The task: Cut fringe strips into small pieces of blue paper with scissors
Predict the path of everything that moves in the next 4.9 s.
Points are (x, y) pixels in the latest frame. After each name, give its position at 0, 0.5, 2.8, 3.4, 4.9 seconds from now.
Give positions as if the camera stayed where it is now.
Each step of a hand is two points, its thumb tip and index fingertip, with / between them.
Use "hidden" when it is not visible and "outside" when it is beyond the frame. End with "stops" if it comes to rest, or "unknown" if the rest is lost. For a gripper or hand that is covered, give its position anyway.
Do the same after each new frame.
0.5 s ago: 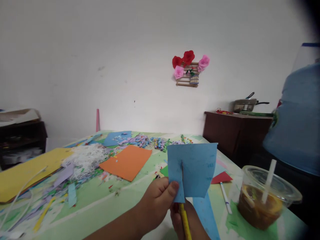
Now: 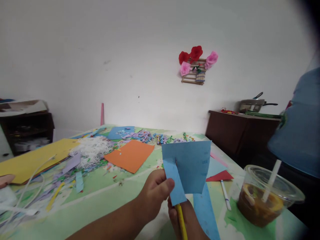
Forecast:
scissors with yellow and red handles: (179, 207) (174, 195) hidden (205, 173) (188, 188)
blue paper sheet: (190, 167) (186, 172) hidden (175, 201) (177, 209)
small blue paper strip: hidden hidden (162, 186) (152, 168) (171, 170)
left hand: (173, 173)/(174, 187) (163, 155)/(161, 168) (171, 170)/(166, 174) (164, 159)/(159, 160) (169, 174)/(174, 182)

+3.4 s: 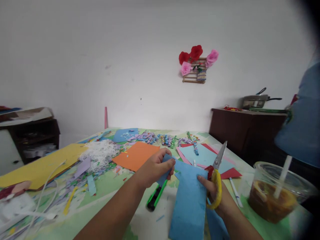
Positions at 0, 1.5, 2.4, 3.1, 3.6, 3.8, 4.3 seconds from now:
scissors with yellow and red handles: (215, 172) (199, 188) (198, 189) (202, 188) (201, 191) (200, 192) (199, 193)
blue paper sheet: (190, 201) (196, 204) stops
small blue paper strip: (165, 169) (182, 171) (180, 171) (176, 167) (182, 171) stops
left hand: (176, 160)/(171, 161) (182, 174)/(187, 182) (181, 176)/(183, 186) (180, 172)/(180, 181) (181, 174)/(182, 185) (180, 175)/(180, 185) (182, 176)/(177, 187)
right hand: (198, 175)/(201, 175) (194, 196)/(197, 172) (197, 203)/(195, 187) (201, 201)/(199, 182) (200, 207)/(196, 188) (201, 210)/(196, 189) (200, 209)/(198, 195)

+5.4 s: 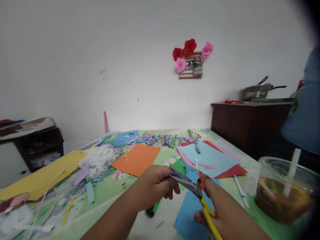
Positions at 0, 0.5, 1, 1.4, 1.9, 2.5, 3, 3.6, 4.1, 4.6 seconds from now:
scissors with yellow and red handles: (199, 194) (200, 197) (202, 192) (199, 185) (183, 173) (181, 175) (191, 172) (185, 161) (178, 168) (173, 172)
small blue paper strip: (177, 175) (174, 178) (172, 172) (169, 165) (146, 162) (137, 172) (137, 170) (137, 147) (145, 152) (145, 158)
left hand: (175, 181)/(179, 194) (182, 186)/(176, 195) (178, 177)/(174, 186) (171, 169)/(168, 184) (149, 165)/(142, 182) (144, 174)/(143, 193) (143, 170)/(146, 180) (142, 146)/(142, 158) (148, 151)/(149, 167) (146, 159)/(144, 175)
right hand: (198, 211)/(196, 191) (199, 212)/(200, 200) (203, 208)/(199, 187) (201, 206)/(191, 179) (182, 192)/(178, 169) (181, 190)/(178, 173) (193, 187)/(185, 164) (182, 177)/(181, 160) (180, 186)/(173, 162) (173, 195)/(167, 165)

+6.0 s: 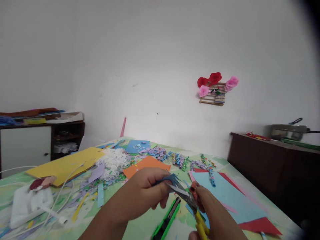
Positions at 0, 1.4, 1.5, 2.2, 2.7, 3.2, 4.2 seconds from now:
scissors with yellow and red handles: hidden (184, 203) (185, 203) (190, 205) (193, 206) (201, 202) (204, 217)
small blue paper strip: (170, 179) (164, 171) (165, 171) (170, 175) (170, 185) (168, 177) (179, 201)
left hand: (171, 183)/(168, 200) (167, 173)/(161, 191) (166, 174)/(163, 192) (171, 179)/(168, 197) (175, 186)/(169, 201) (172, 180)/(174, 195) (178, 207)/(185, 230)

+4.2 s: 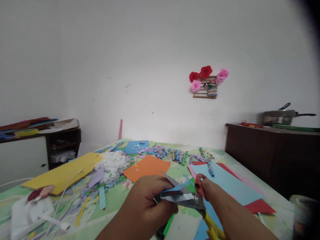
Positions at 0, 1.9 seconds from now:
left hand: (172, 197)/(180, 217) (169, 204)/(183, 217)
right hand: (204, 228)/(193, 188) (202, 237)/(189, 192)

